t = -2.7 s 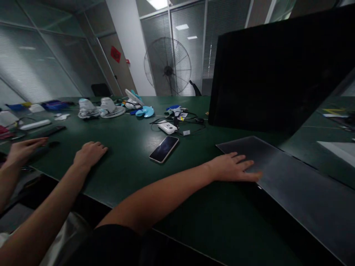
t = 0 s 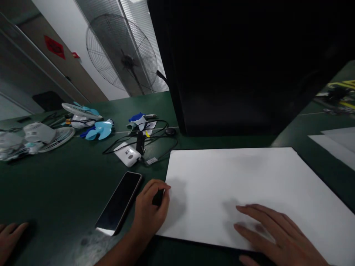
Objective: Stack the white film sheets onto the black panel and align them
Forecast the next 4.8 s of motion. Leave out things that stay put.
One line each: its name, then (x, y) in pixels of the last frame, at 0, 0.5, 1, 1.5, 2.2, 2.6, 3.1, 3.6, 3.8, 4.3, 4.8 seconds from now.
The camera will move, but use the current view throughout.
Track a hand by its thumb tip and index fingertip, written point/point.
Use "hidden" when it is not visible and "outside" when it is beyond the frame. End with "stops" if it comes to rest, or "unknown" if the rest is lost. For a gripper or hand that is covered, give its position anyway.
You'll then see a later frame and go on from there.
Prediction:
opaque white film sheet: (244, 192) (253, 201) (251, 200) (253, 205) (255, 214) (254, 206) (251, 213) stops
glossy translucent film sheet: (343, 140) (343, 140) (343, 140) (343, 140) (343, 140) (343, 140) (343, 140) outside outside outside outside
left hand: (165, 190)/(169, 190) (166, 198)/(167, 196) (164, 193)/(165, 191) (164, 195)/(166, 192) (164, 199)/(165, 195) (166, 197)/(167, 194) (178, 215)/(183, 193) (182, 227)/(185, 196) (176, 211)/(181, 193) (172, 197)/(172, 179) (161, 195)/(168, 176)
right hand: (248, 258)/(240, 231) (259, 246)/outside (249, 254)/outside (254, 257)/outside (263, 263)/outside outside outside outside outside outside outside/(339, 207)

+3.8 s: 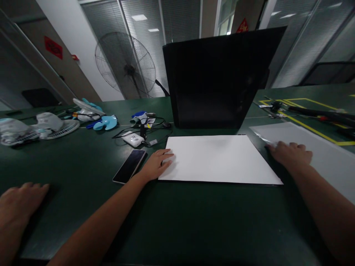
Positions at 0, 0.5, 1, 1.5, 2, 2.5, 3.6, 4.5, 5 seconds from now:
glossy translucent film sheet: (311, 151) (310, 151) (263, 160) (222, 163) (215, 164) (217, 161) (216, 157) hidden hidden
matte white film sheet: hidden hidden (315, 174) (315, 174) (315, 174) (315, 174) hidden (216, 176) (213, 172)
left hand: (172, 162)/(175, 155) (169, 157)/(169, 150) (163, 153)/(166, 147) (170, 163)/(169, 150) (170, 161)/(168, 151) (171, 168)/(169, 152) unknown
right hand: (269, 144)/(280, 146) (278, 144)/(284, 144) (239, 151)/(237, 140) (207, 185)/(201, 168) (209, 191)/(198, 179) (207, 185)/(197, 174) unknown

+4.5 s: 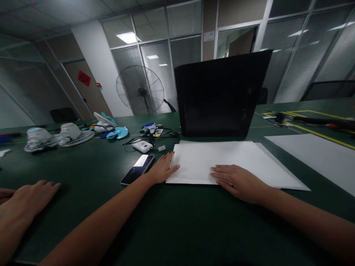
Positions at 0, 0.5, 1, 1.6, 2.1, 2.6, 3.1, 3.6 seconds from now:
matte white film sheet: (227, 164) (224, 163) (220, 164) (220, 164) hidden hidden hidden hidden
matte white film sheet: (319, 155) (319, 155) (321, 150) (244, 160) (226, 159) (228, 161) stops
left hand: (180, 166)/(175, 153) (180, 169)/(178, 160) (179, 170)/(178, 160) (179, 165)/(178, 155) (180, 170)/(180, 156) (186, 176)/(183, 157) (184, 173)/(185, 160) (186, 182)/(188, 168)
right hand: (219, 185)/(209, 176) (284, 148)/(300, 144) (291, 145)/(293, 150) (220, 175)/(213, 169) (213, 185)/(204, 174) (213, 185)/(203, 177) (220, 191)/(207, 178) (224, 190)/(214, 176)

